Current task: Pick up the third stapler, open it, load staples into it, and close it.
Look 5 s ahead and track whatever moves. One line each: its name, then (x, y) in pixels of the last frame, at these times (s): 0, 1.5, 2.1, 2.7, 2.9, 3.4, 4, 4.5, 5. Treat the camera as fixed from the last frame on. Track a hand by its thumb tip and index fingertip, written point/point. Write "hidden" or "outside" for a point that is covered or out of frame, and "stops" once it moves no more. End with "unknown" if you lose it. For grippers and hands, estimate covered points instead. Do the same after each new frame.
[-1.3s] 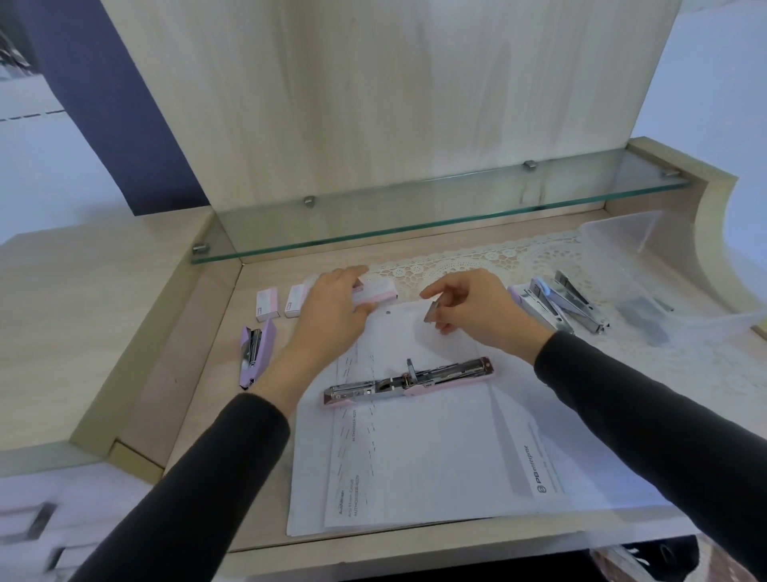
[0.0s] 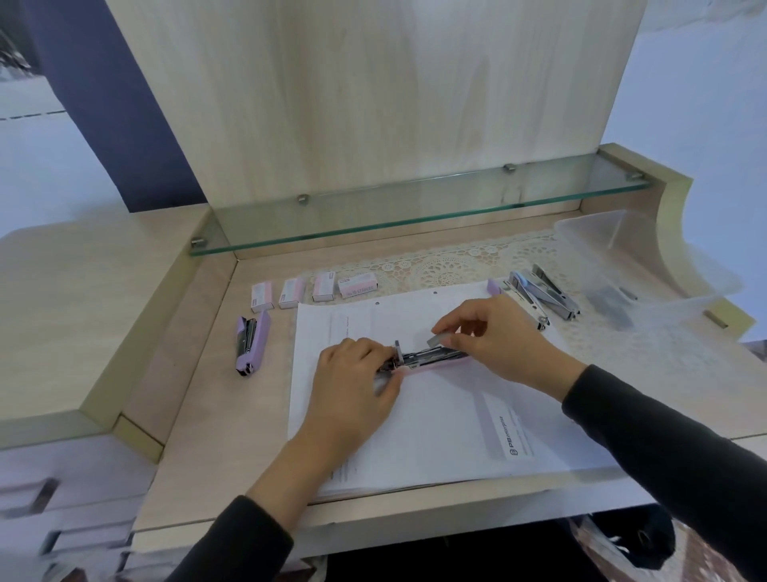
pink stapler: (404, 361) (404, 367) (406, 367) (405, 366) (406, 364) (405, 366) (396, 368) (397, 364) (387, 346)
strip of staples: (436, 341) (427, 363) (429, 365) hidden hidden hidden hidden hidden hidden
left hand: (402, 366)/(393, 365) (400, 369)/(394, 354) (399, 368)/(394, 354) (399, 368)/(392, 355) (400, 371)/(391, 352) (386, 375)/(417, 356) (379, 377)/(382, 346) (346, 353)/(354, 338) (419, 373)/(372, 299)
right hand: (439, 334)/(432, 333) (428, 367)/(422, 347) (423, 368)/(417, 355) (457, 361)/(459, 359) (456, 368)/(453, 340) (454, 370)/(447, 348) (449, 372)/(446, 347) (438, 352)/(432, 330) (412, 362)/(404, 318)

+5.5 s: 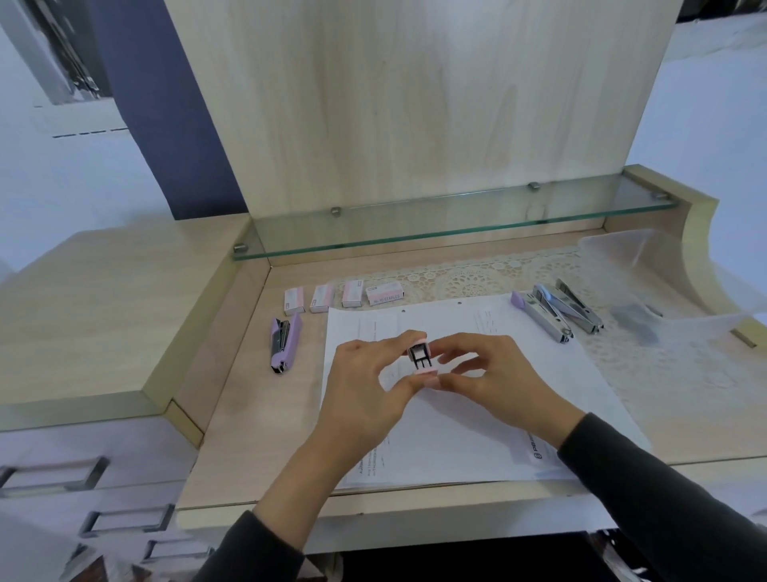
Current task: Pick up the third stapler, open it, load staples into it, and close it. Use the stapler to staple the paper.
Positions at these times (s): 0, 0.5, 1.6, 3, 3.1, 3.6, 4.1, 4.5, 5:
pink stapler: (422, 358) (444, 363) (662, 298) (621, 323) (623, 323) (605, 329) (588, 335) (580, 329) (602, 328)
folded white printed paper: (437, 406) (437, 406) (437, 408) (442, 369) (440, 367) (444, 363) (446, 364) (445, 357) (443, 358)
left hand: (433, 371)/(425, 332) (446, 376)/(438, 313) (479, 305)/(478, 306) (498, 261)/(498, 264) stops
right hand: (423, 375)/(418, 350) (428, 383)/(431, 356) (559, 304)/(549, 316) (508, 364)/(516, 340) (507, 367)/(516, 345) (500, 365)/(504, 351) (501, 369)/(512, 359) (498, 364)/(535, 361) (502, 370)/(519, 354)

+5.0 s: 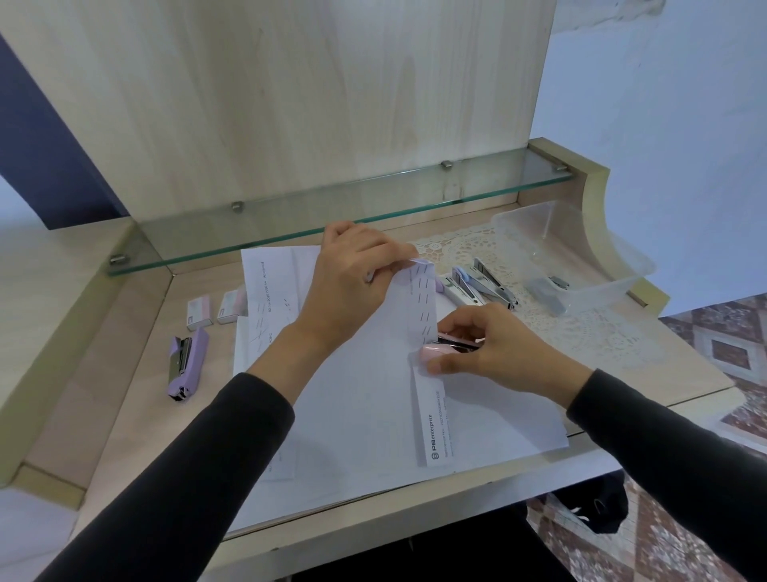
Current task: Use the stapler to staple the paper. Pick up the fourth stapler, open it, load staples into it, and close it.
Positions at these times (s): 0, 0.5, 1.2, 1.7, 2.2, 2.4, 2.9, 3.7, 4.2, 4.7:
pink stapler: (445, 350) (447, 351) (485, 323) (428, 305) stops
purple stapler: (187, 365) (187, 365) (187, 365) (184, 363) (181, 361) (171, 365) (184, 361) (327, 356) (338, 358) (340, 357)
folded white printed paper: (354, 362) (356, 367) (351, 388) (345, 392) stops
left hand: (401, 250)/(406, 250) (403, 254)/(409, 257) (384, 279)/(379, 247) (252, 326)/(256, 320) (190, 369)/(177, 367) (200, 370)/(164, 396) (190, 384)/(191, 365) (362, 372)/(344, 343) (350, 340)/(337, 327) (345, 340)/(334, 332)
right hand: (417, 365)/(432, 346) (423, 362)/(446, 352) (460, 326)/(457, 307) (418, 301)/(432, 290) (390, 316)/(390, 289) (375, 354)/(368, 343) (374, 359)/(368, 348) (352, 329)/(354, 317) (347, 341)/(345, 327) (354, 336)/(348, 326)

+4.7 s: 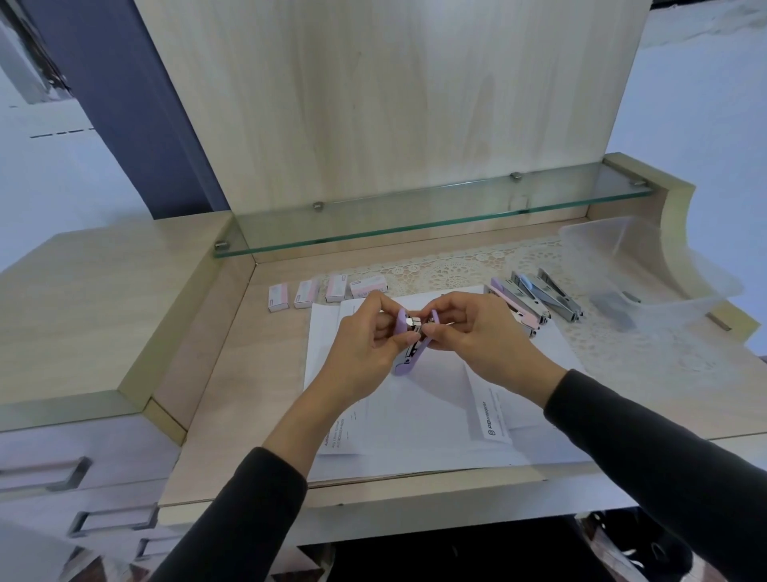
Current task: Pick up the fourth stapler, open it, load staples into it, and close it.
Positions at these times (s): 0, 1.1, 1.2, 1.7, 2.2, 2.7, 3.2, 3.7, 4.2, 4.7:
purple stapler: (413, 340) (409, 348) (407, 351) (408, 367) (438, 359) (434, 359) (433, 355) (425, 351) (409, 358) (404, 360)
left hand: (411, 330)/(404, 321) (400, 333)/(392, 326) (395, 332)/(388, 325) (370, 385)/(377, 361) (426, 360)/(454, 350) (423, 353)/(460, 335) (422, 371)/(430, 346) (419, 342)/(418, 341) (399, 364)/(398, 352) (395, 364)/(395, 353)
right hand: (421, 327)/(416, 317) (430, 333)/(428, 324) (432, 335)/(427, 314) (466, 357)/(455, 342) (456, 357)/(452, 339) (455, 355)/(455, 336) (455, 359)/(457, 344) (458, 358)/(460, 346) (471, 349)/(460, 341) (439, 367)/(423, 358)

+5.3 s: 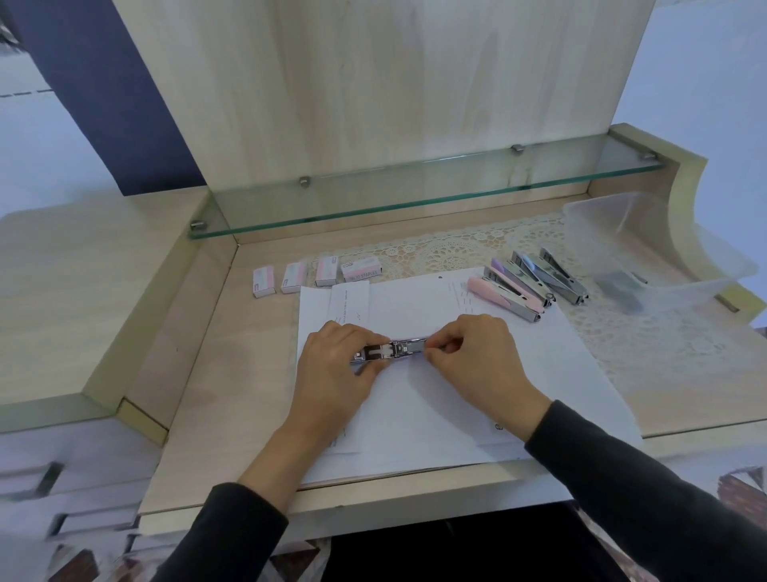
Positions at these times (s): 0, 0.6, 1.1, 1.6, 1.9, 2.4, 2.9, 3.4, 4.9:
pink and white staple box: (361, 268) (361, 268) (361, 268) (361, 268) (361, 268) (361, 268) (361, 268) (361, 268) (375, 287)
strip of staples: hidden hidden (436, 338) (494, 276) (587, 204) (624, 244) hidden hidden hidden
left hand: (389, 354)/(387, 343) (386, 351)/(384, 340) (388, 355)/(384, 341) (387, 352)/(383, 337) (383, 351)/(381, 335) (384, 352)/(382, 336) (385, 355)/(383, 337) (354, 289)/(372, 303) (377, 294)/(370, 273)
right hand: (430, 343)/(423, 344) (417, 337)/(419, 345) (444, 335)/(445, 342) (503, 267)/(512, 266) (597, 200)/(589, 197) (644, 235)/(624, 236) (617, 225)/(603, 214) (457, 297)/(447, 296) (406, 291)/(402, 272)

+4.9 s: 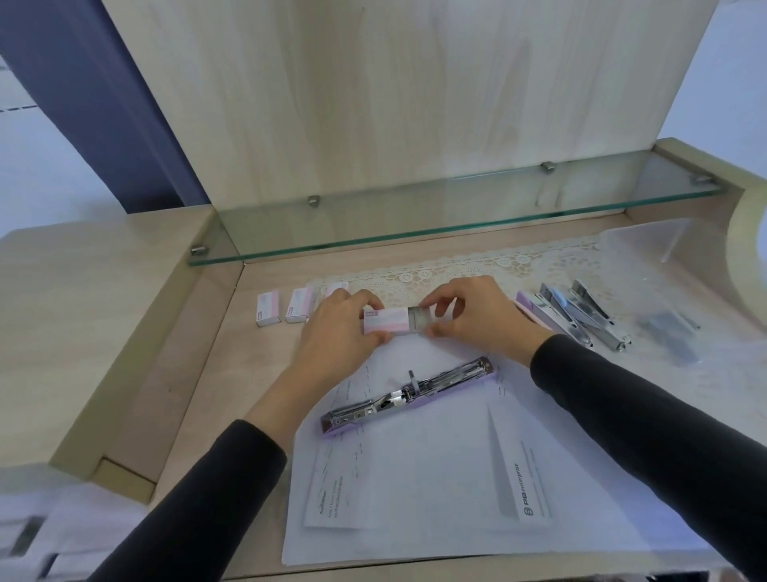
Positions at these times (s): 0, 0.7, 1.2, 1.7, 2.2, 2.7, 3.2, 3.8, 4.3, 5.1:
pink and white staple box: (387, 320) (385, 329) (385, 329) (386, 330) (385, 330) (385, 330) (386, 329) (385, 329) (390, 332) (375, 296)
strip of staples: hidden hidden hidden hidden hidden (422, 328) (422, 326) (421, 316) (409, 313) (453, 323)
left hand: (389, 329)/(382, 304) (387, 338)/(376, 311) (385, 337)/(376, 309) (385, 337)/(375, 310) (386, 337)/(376, 312) (385, 338)/(375, 312) (386, 337)/(376, 312) (386, 336)/(376, 312) (397, 342)/(387, 316) (376, 302)/(364, 277)
right hand: (421, 326)/(416, 304) (419, 324)/(420, 322) (414, 318)/(408, 312) (415, 324)/(417, 323) (434, 318)/(421, 318) (432, 320)/(421, 319) (430, 324)/(424, 322) (425, 319)/(431, 313) (411, 320)/(420, 314) (459, 316)/(460, 311)

